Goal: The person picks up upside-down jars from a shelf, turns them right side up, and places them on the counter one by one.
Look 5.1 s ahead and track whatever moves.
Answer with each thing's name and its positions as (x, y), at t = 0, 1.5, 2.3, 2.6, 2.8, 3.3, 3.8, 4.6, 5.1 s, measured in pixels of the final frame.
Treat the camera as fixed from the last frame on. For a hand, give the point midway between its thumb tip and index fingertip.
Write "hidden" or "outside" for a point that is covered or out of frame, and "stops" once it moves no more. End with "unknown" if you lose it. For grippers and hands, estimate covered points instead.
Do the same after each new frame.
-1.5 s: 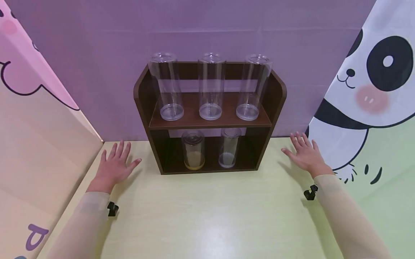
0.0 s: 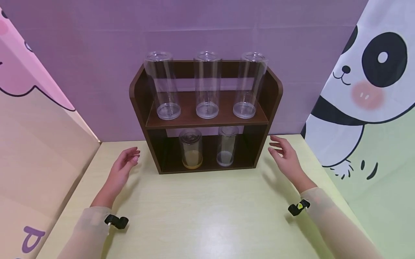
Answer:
clear jar with tan lid: (191, 149) (191, 149) (191, 148) (191, 148) (193, 151) (198, 159) (203, 165) (212, 168) (210, 165)
left hand: (134, 152) (179, 161) (186, 156) (186, 157) (187, 160) (190, 170) (194, 175) (204, 178) (193, 173)
right hand: (262, 142) (253, 145) (253, 145) (253, 145) (253, 145) (253, 145) (232, 149) (201, 157) (214, 158)

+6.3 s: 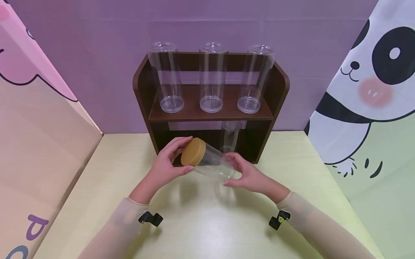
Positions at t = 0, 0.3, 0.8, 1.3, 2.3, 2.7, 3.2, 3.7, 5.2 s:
clear jar with tan lid: (209, 161) (213, 167) (211, 167) (208, 165) (183, 165) (168, 165) stops
left hand: (189, 151) (206, 152) (206, 153) (203, 152) (176, 152) (160, 152) (156, 154) (156, 153) (145, 112)
right hand: (218, 169) (204, 178) (202, 179) (207, 174) (259, 131) stops

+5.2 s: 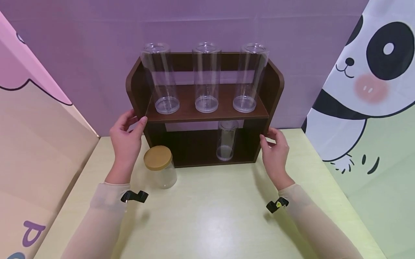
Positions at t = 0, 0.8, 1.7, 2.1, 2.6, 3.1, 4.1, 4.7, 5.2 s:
slim clear jar with clear lid: (226, 141) (226, 141) (220, 160) (219, 163) (212, 167) (210, 169) (209, 164) (217, 158) (216, 165)
left hand: (140, 114) (139, 114) (139, 114) (134, 117) (203, 150) (208, 155) (177, 166) (192, 174) (211, 183)
right hand: (256, 134) (219, 149) (213, 169) (212, 173) (206, 177) (205, 177) (226, 161) (227, 142) (209, 148)

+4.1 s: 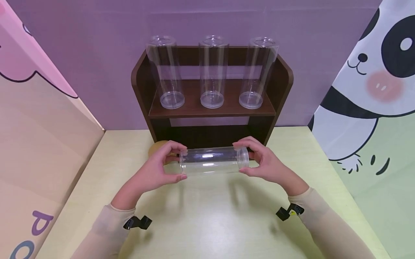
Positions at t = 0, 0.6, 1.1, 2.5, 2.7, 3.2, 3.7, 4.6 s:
slim clear jar with clear lid: (214, 160) (222, 155) (221, 162) (222, 163) (222, 162) (219, 162) (204, 159) (190, 156)
left hand: (182, 162) (196, 170) (215, 179) (145, 115) (140, 108) (144, 106) stops
right hand: (230, 158) (233, 139) (215, 145) (215, 145) (215, 145) (213, 145) (198, 143) (183, 143)

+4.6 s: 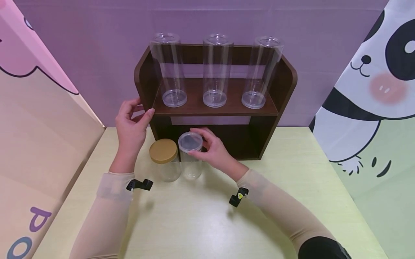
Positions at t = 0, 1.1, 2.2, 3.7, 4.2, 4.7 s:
left hand: (146, 105) (146, 105) (146, 105) (167, 92) (166, 85) (166, 85)
right hand: (185, 141) (183, 143) (272, 116) (272, 107) stops

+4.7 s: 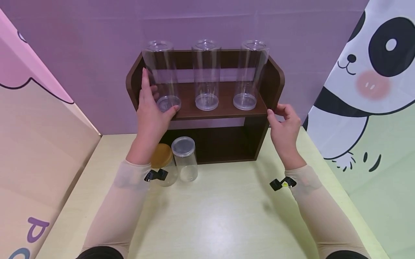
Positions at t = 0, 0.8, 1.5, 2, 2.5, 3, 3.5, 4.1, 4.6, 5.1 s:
tall clear jar with clear lid: (163, 78) (198, 124) (214, 149) (219, 155) (220, 155) (213, 150) (209, 151) (205, 147) (213, 149) (214, 150)
left hand: (159, 90) (187, 138) (201, 158) (206, 164) (209, 167) (187, 159) (177, 154) (178, 138) (206, 133) (210, 134)
right hand: (263, 108) (263, 108) (247, 112) (210, 135) (215, 135) (235, 142) (232, 148) (224, 159) (214, 168) (213, 169)

